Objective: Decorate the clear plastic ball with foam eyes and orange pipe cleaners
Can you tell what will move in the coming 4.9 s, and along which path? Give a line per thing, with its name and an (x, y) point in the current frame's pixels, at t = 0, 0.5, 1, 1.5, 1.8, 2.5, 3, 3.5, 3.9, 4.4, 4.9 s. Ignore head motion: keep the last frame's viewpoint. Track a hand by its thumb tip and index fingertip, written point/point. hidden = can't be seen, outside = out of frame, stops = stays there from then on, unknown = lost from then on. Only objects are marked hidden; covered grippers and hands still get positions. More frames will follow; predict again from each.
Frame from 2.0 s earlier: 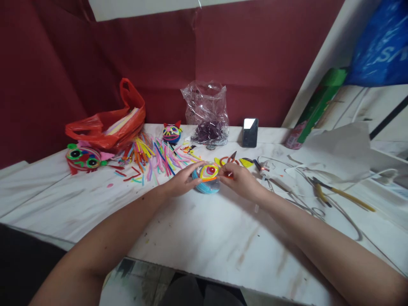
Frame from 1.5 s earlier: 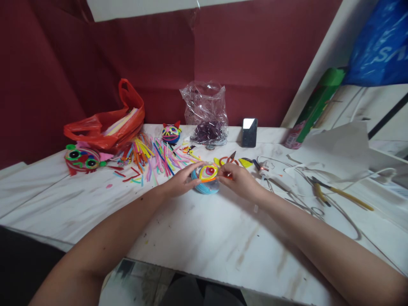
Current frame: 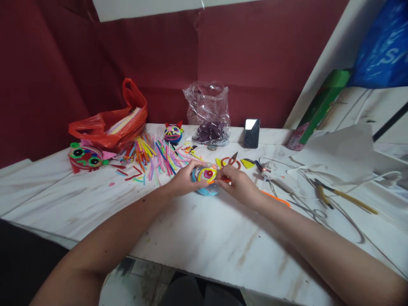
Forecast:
orange pipe cleaner: (218, 181) (224, 178) (214, 179) (212, 180) (211, 181) (213, 182) (211, 181) (210, 180) (211, 180) (208, 178) (212, 183)
left hand: (207, 184)/(204, 165) (204, 183)/(202, 165) (203, 182)/(200, 167) (201, 176)/(199, 168) (205, 185)/(201, 165) (206, 186)/(202, 165) (202, 184)/(199, 166) (198, 182)/(198, 164) (197, 181)/(200, 164) (194, 168)/(202, 166) (204, 183)/(203, 167)

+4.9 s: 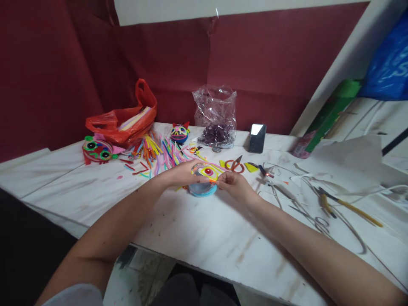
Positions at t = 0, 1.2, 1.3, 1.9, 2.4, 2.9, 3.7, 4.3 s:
orange pipe cleaner: (215, 182) (225, 204) (221, 208) (214, 212) (218, 198) (221, 200) (222, 206) (222, 209)
white hot glue gun: (273, 181) (273, 181) (273, 181) (273, 181) (275, 178) (264, 182) (240, 194) (239, 198)
right hand: (214, 182)/(220, 184) (215, 190)/(215, 192) (214, 193)/(213, 193) (209, 195)/(211, 200) (274, 178)/(276, 177) unknown

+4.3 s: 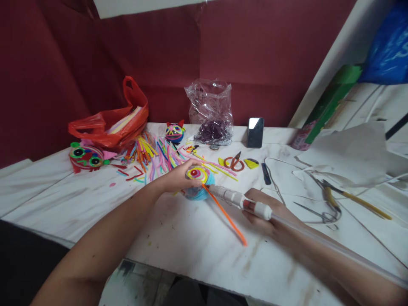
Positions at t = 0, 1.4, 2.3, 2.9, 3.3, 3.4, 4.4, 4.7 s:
orange pipe cleaner: (224, 213) (223, 213) (224, 210) (209, 181) stops

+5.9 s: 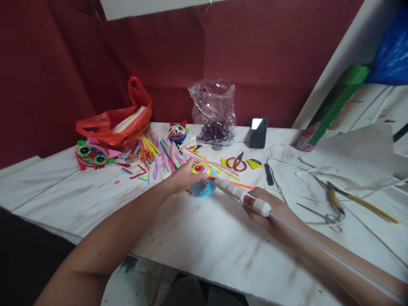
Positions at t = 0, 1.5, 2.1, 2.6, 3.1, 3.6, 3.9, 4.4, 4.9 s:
orange pipe cleaner: (232, 183) (231, 184) (213, 179) (213, 178) (235, 187) (234, 191) (233, 194) (211, 183) (211, 182)
white hot glue gun: (244, 197) (244, 199) (245, 197) (244, 198) (276, 173) (280, 175) (280, 180) (287, 186) (287, 186)
right hand: (248, 203)/(246, 209) (247, 205)/(249, 210) (247, 204)/(248, 211) (248, 202)/(249, 210) (270, 181)/(271, 183) (284, 182)/(287, 181) (282, 178)/(284, 176) (211, 184)/(217, 189) (216, 185)/(219, 187)

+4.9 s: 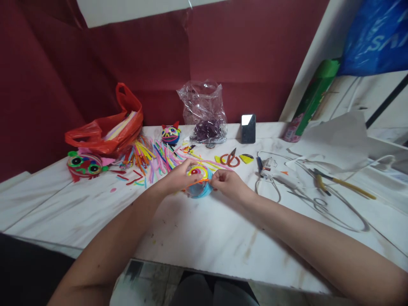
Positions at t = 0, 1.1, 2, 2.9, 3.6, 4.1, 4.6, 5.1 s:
orange pipe cleaner: (207, 180) (210, 182) (230, 204) (208, 208) (205, 206) (199, 207) (197, 207) (198, 204)
right hand: (211, 183)/(214, 184) (213, 183)/(215, 185) (212, 183)/(215, 187) (210, 189)/(203, 186) (213, 190)/(203, 185) (212, 194)/(200, 188) (215, 189)/(204, 188) (223, 177)/(215, 178)

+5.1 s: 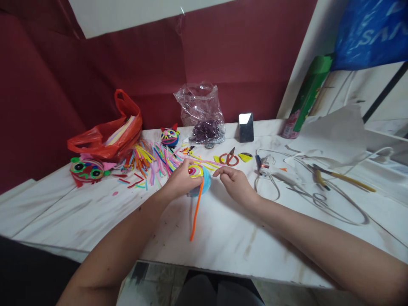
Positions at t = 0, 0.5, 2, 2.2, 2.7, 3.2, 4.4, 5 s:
clear plastic ball with foam eyes and blue trim: (198, 181) (198, 180) (200, 181) (203, 177) (208, 168) (207, 171) (199, 175) (199, 174)
orange pipe cleaner: (198, 204) (201, 202) (211, 195) (214, 187) (230, 176) (230, 175) (212, 187) (217, 179)
left hand: (200, 178)/(195, 166) (200, 176)/(195, 165) (199, 166)/(199, 164) (199, 173)/(197, 162) (202, 178)/(197, 157) (199, 173)/(197, 159) (200, 181)/(195, 160) (199, 176)/(192, 161)
right hand: (222, 176)/(214, 178) (214, 186)/(201, 182) (213, 185)/(207, 173) (214, 181)/(208, 175) (219, 169)/(213, 171) (218, 170)/(213, 173) (225, 158)/(230, 166) (228, 154)/(235, 161)

